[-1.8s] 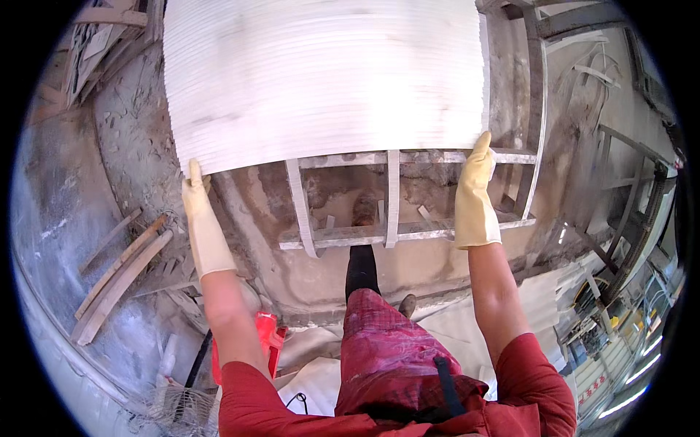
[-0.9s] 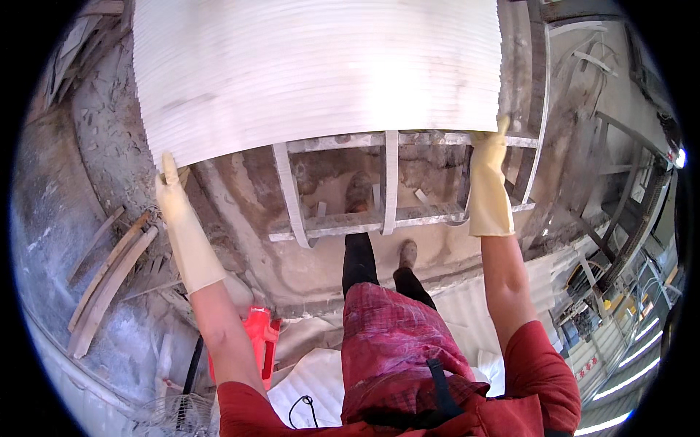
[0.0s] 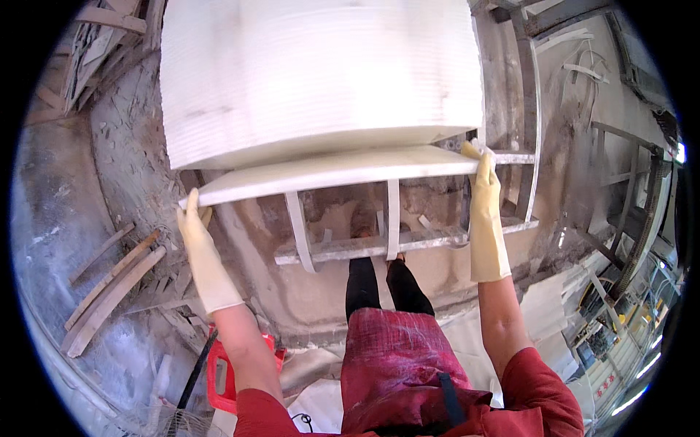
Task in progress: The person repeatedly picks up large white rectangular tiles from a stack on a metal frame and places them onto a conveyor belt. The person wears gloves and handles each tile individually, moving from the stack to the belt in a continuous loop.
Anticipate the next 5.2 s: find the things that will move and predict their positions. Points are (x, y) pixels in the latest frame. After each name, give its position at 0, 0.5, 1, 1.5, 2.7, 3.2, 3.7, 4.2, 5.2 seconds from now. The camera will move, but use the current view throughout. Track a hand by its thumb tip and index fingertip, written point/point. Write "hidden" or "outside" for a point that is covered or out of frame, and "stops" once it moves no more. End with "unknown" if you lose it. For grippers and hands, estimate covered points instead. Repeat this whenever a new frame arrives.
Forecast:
white marble tile with brown spots: (337, 172) (339, 174) (326, 165) (330, 158) (341, 155) (341, 156) (339, 152) (342, 162) (417, 343)
white marble tile with dark vein: (337, 167) (334, 173) (330, 162) (332, 151) (331, 143) (330, 146) (331, 135) (320, 133) (320, 133)
left hand: (193, 190)/(189, 193) (190, 198)/(186, 205) (185, 185)/(188, 194) (182, 178)/(185, 188) (177, 177)/(182, 188) (183, 180)/(192, 187) (180, 170)/(190, 178) (187, 183)/(198, 184) (259, 312)/(270, 324)
right hand: (487, 156)/(471, 148) (481, 151)/(463, 151) (481, 137)/(465, 141) (484, 129)/(471, 134) (484, 132)/(477, 132) (485, 135)/(476, 135) (485, 126)/(477, 126) (486, 137)/(475, 131) (535, 338)/(519, 336)

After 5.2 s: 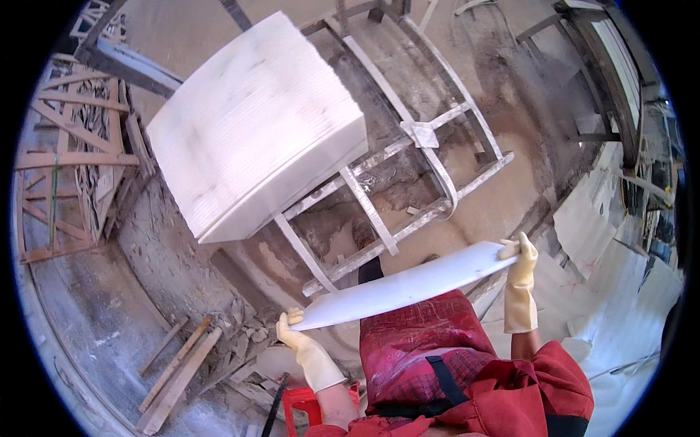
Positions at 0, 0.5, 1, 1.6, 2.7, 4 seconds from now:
white marble tile with brown spots: (402, 287) (509, 336) (594, 328) (638, 218) (645, 98) (613, 78)
left hand: (281, 317)/(291, 323) (338, 322)/(347, 333) (501, 255)/(494, 272) (562, 104)/(565, 118) (610, 22)/(611, 29) (576, 25)/(562, 29)
right hand: (524, 233)/(508, 241) (579, 314)/(566, 322) (605, 335)/(596, 338) (642, 262)/(637, 262) (655, 159)/(651, 155) (639, 135)/(635, 131)

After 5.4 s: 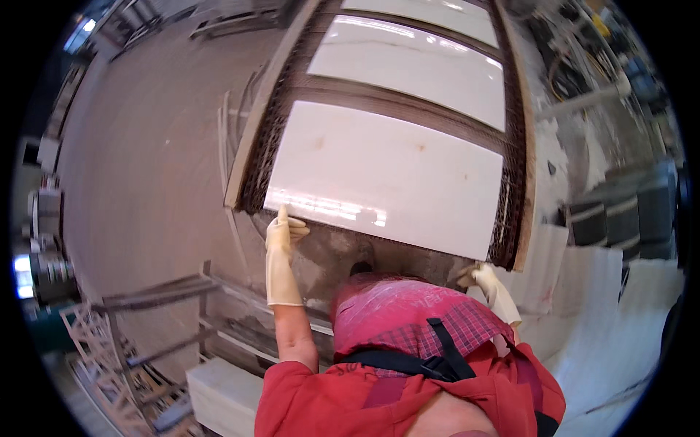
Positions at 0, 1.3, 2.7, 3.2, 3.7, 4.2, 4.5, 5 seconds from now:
white marble tile with brown spots: (388, 175) (406, 107) stops
white marble tile with dark vein: hidden (263, 415) (263, 415) (263, 415) (263, 415) (273, 419) (277, 418) outside
left hand: (282, 204)/(300, 224) (390, 417)/(392, 409) outside outside outside outside outside outside
right hand: (468, 273)/(461, 274) (428, 339)/(426, 340) (325, 424)/(327, 422) (323, 417)/(326, 413) (270, 413)/(268, 403) (264, 411)/(262, 405) (266, 414)/(266, 412) outside

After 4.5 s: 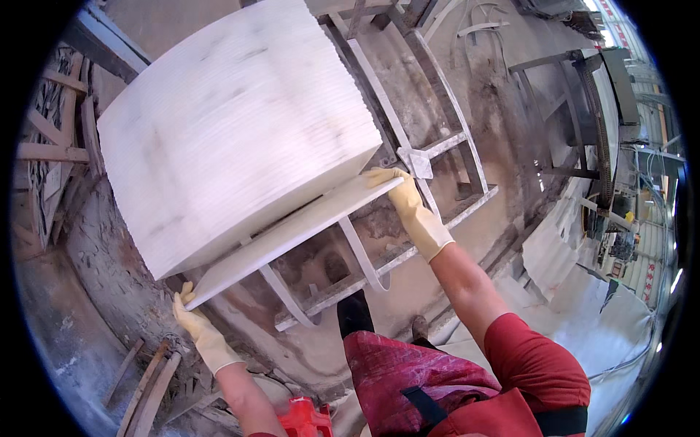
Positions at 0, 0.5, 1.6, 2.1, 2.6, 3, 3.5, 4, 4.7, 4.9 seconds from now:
white marble tile with dark vein: (293, 232) (376, 306) (551, 317) (581, 275) (609, 219) (613, 169) (616, 140) (612, 134) stops
left hand: (175, 296)/(187, 290) (231, 341)/(243, 342) (524, 278)/(521, 290) (561, 184)/(561, 190) (592, 127)/(592, 132) (596, 89)/(597, 91) (606, 75)/(603, 78) (602, 74)/(592, 69) (583, 82)/(573, 80) (582, 95)/(578, 95)
right hand: (380, 180)/(371, 181) (484, 270)/(476, 269) (582, 327)/(576, 331) (601, 304)/(596, 308) (622, 256)/(617, 259) (621, 213)/(618, 213) (617, 198)/(616, 194) (617, 188)/(615, 182) (615, 175)/(617, 174) (617, 175)/(620, 174)

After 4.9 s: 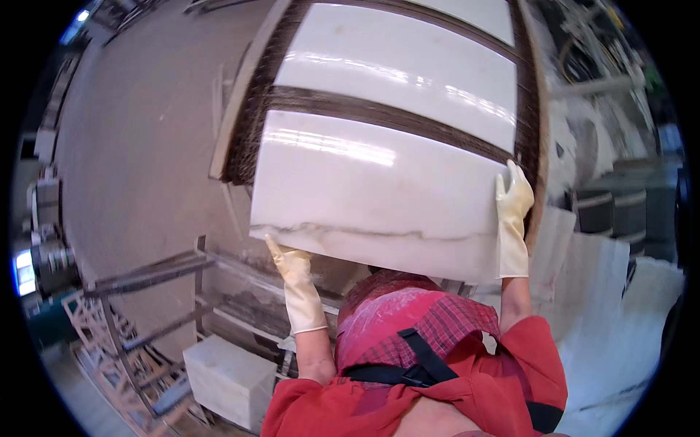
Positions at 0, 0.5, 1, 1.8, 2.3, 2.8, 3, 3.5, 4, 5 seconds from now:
white marble tile with dark vein: (377, 191) (393, 195) (388, 194) (398, 211) (411, 192) (387, 172) (382, 178) stops
left hand: (273, 236)/(282, 219) (277, 221)/(295, 209) (278, 220)/(293, 206) (326, 311)/(332, 299) (382, 397)/(385, 388) (370, 403)/(374, 396) (369, 414)/(373, 409) (374, 414)/(377, 409) (380, 430)/(382, 427) outside/(308, 436)
right hand: (503, 176)/(513, 162) (489, 249)/(486, 262) (488, 249)/(472, 259) (488, 243)/(469, 250) (484, 228)/(468, 237) (467, 232)/(456, 230) (378, 304)/(380, 300) (345, 364)/(348, 354) (350, 396)/(354, 389) (298, 410)/(304, 405)

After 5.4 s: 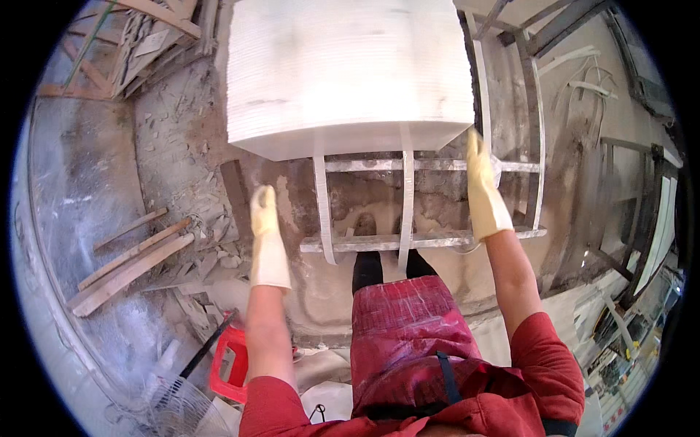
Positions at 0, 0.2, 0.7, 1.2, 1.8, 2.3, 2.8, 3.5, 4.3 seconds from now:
plain white marble tile: (350, 138) (350, 138) (360, 137) (360, 139) (358, 138) (359, 139) (358, 137) (358, 135) (367, 195)
plain white marble tile: hidden hidden hidden (367, 124) (362, 123) (360, 124) (360, 122) (364, 120) (352, 132)
left hand: (268, 188)/(260, 187) (238, 147)/(230, 153) (230, 129)/(228, 139) (228, 133)/(224, 143) (230, 133)/(226, 142) (234, 129)/(229, 139) (235, 131)/(232, 140) (231, 134)/(228, 140) (238, 208)/(250, 213)
right hand: (477, 134)/(475, 138) (476, 109)/(475, 118) (476, 113)/(473, 118) (481, 114)/(475, 120) (485, 117)/(473, 121) (485, 118)/(474, 121) (486, 119)/(475, 118) (483, 114)/(474, 108) (494, 170)/(475, 177)

